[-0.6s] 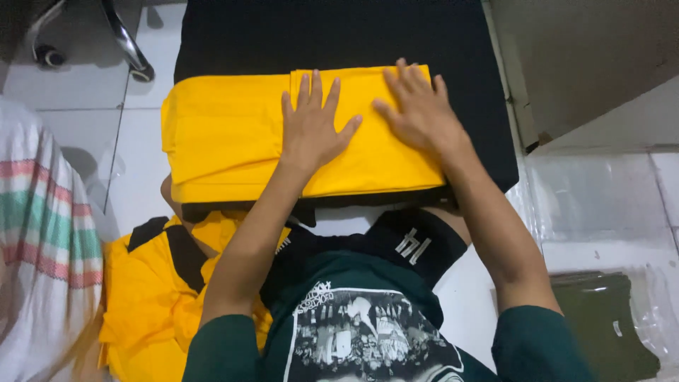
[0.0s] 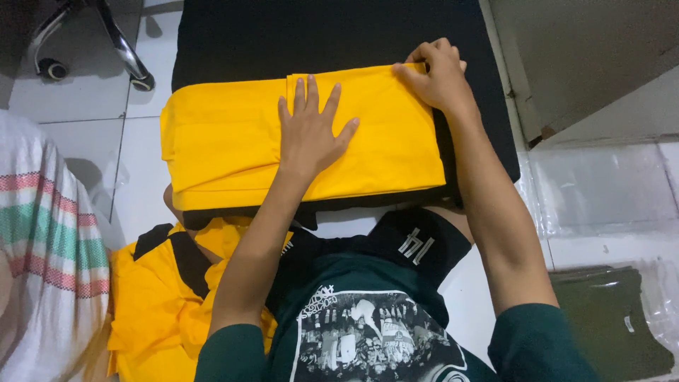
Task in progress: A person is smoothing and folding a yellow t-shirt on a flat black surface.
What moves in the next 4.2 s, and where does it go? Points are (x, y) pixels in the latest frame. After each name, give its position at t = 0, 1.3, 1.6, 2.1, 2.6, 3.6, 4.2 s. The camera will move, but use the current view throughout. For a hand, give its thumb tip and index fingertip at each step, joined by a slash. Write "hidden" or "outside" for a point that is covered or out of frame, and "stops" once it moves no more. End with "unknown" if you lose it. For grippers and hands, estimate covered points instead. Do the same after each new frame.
yellow t-shirt: (302, 137) (302, 137) (302, 137) (302, 137) (321, 134) (364, 130) (296, 132)
left hand: (357, 120)/(339, 83) (336, 125)/(331, 96) (334, 126)/(332, 97) (279, 143)/(275, 122) (304, 148)/(299, 128) (388, 154)/(385, 129) (203, 94)/(243, 94)
right hand: (398, 70)/(407, 65) (396, 132)/(410, 100) (332, 169)/(346, 126) (397, 140)/(424, 130) (445, 113)/(474, 87) (472, 84)/(479, 30) (257, 147)/(249, 109)

